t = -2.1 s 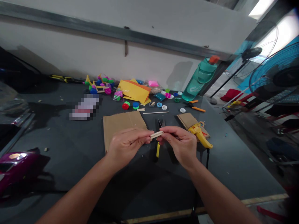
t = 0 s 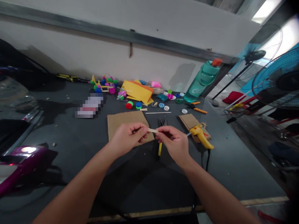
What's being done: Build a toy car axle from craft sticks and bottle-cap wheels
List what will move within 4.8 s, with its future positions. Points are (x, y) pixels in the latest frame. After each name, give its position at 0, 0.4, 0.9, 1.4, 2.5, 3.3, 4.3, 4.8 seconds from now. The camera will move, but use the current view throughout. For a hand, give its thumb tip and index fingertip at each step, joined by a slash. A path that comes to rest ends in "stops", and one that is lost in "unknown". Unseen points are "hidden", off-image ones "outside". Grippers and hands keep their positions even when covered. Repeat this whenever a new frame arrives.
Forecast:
yellow hot glue gun: (200, 134) (200, 134) (200, 134) (198, 131) (177, 123) (172, 133) (167, 138) (167, 138)
wooden craft stick assembly: (152, 130) (121, 108) (129, 112) (142, 119) (157, 131) (138, 115) (140, 117) (141, 117)
short wooden stick piece: (154, 132) (135, 132) (131, 133) (134, 134) hidden hidden hidden hidden
left hand: (148, 130)/(149, 136) (120, 109)/(121, 112) (124, 113)/(126, 117) (138, 119)/(137, 121) (154, 131)/(154, 135) (138, 118)/(139, 123) (140, 120)/(139, 126) (140, 120)/(139, 127)
right hand: (158, 133)/(156, 130) (147, 130)/(145, 130) (141, 132)/(143, 132) (197, 135)/(203, 134) (164, 127)/(167, 126) (162, 134)/(157, 139) (155, 139)/(156, 146) (154, 140)/(157, 146)

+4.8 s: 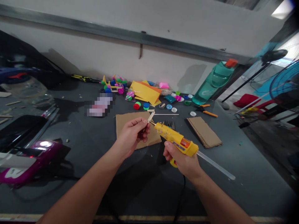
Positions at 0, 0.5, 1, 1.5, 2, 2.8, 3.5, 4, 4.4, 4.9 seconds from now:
yellow hot glue gun: (177, 141) (180, 137) (183, 136) (179, 139) (180, 137) (181, 137) (177, 140) (211, 136) (243, 129) (205, 139)
wooden craft stick assembly: (150, 118) (152, 119) (152, 120) (151, 118) (152, 118) (152, 119) (151, 118) (147, 116) (124, 103) (124, 105)
left hand: (150, 121)/(148, 128) (151, 122)/(149, 130) (151, 122)/(150, 130) (150, 122)/(149, 129) (150, 122)/(149, 129) (150, 123)/(149, 130) (149, 123)/(149, 128) (146, 120)/(146, 125) (127, 109)/(128, 113) (126, 109)/(128, 114)
right hand: (164, 142)/(165, 149) (168, 137)/(169, 149) (171, 136)/(171, 149) (166, 140)/(168, 150) (167, 140)/(167, 151) (168, 138)/(169, 148) (165, 142)/(165, 151) (201, 139)/(190, 142) (222, 129)/(228, 133) (197, 136)/(200, 131)

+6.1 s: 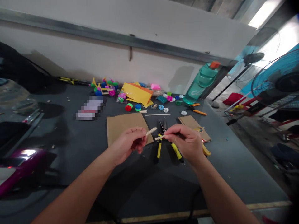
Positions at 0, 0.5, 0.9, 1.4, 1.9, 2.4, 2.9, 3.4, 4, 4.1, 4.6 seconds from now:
wooden craft stick assembly: (152, 131) (153, 138) (154, 139) (154, 137) (156, 136) (157, 133) (157, 133) (157, 133) (160, 129) (160, 129) (157, 130)
short wooden stick piece: (160, 138) (153, 141) (153, 141) (154, 139) (156, 138) (157, 135) (157, 134) (157, 134) hidden hidden hidden
left hand: (148, 133)/(144, 141) (151, 139)/(147, 145) (151, 138)/(148, 147) (153, 136)/(149, 145) (154, 138)/(149, 145) (151, 134)/(150, 142) (151, 137)/(154, 135) (149, 135)/(153, 134) (143, 127)/(147, 125) (143, 127)/(146, 127) (145, 127)/(147, 134)
right hand: (165, 135)/(165, 135) (161, 141)/(161, 139) (160, 141)/(160, 139) (160, 140)/(159, 138) (160, 139)/(163, 134) (161, 136)/(166, 126) (161, 135)/(166, 127) (161, 135)/(165, 128) (165, 131)/(166, 125) (165, 130)/(166, 125) (163, 132)/(163, 126)

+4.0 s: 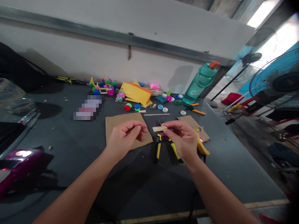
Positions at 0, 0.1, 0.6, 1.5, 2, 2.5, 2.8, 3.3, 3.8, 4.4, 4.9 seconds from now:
wooden craft stick assembly: (159, 129) (159, 129) (157, 130) (154, 132) (154, 132) (155, 132) (155, 133) (156, 132) (154, 133) stops
left hand: (143, 126)/(147, 125) (143, 127)/(145, 127) (145, 127)/(146, 134) (150, 134)/(147, 141) (150, 135)/(148, 140) (150, 133)/(149, 139) (151, 134)/(151, 140) (151, 135)/(151, 139) (150, 134)/(150, 138) (149, 132)/(149, 138) (149, 134)/(148, 140)
right hand: (164, 131)/(166, 125) (164, 130)/(166, 125) (162, 132)/(163, 126) (159, 130)/(158, 133) (159, 131)/(157, 128) (158, 135)/(158, 129) (158, 134)/(158, 129) (159, 133)/(158, 128) (159, 133)/(158, 129) (159, 132)/(157, 127) (158, 131)/(156, 130)

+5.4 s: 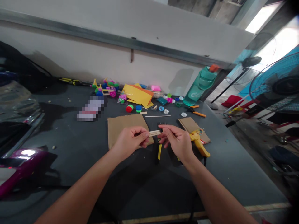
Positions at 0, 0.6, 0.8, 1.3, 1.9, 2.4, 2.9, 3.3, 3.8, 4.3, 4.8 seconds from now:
left hand: (150, 133)/(149, 139) (149, 132)/(151, 137) (152, 138)/(153, 135) (149, 137)/(152, 134) (149, 134)/(150, 136) stops
right hand: (164, 128)/(158, 127) (162, 133)/(158, 130) (162, 133)/(159, 129) (161, 133)/(158, 130) (160, 132)/(158, 130) (160, 132)/(159, 131) (163, 130)/(158, 128) (161, 130)/(159, 131) (161, 130)/(159, 134) (162, 130)/(161, 128) (161, 131)/(160, 132)

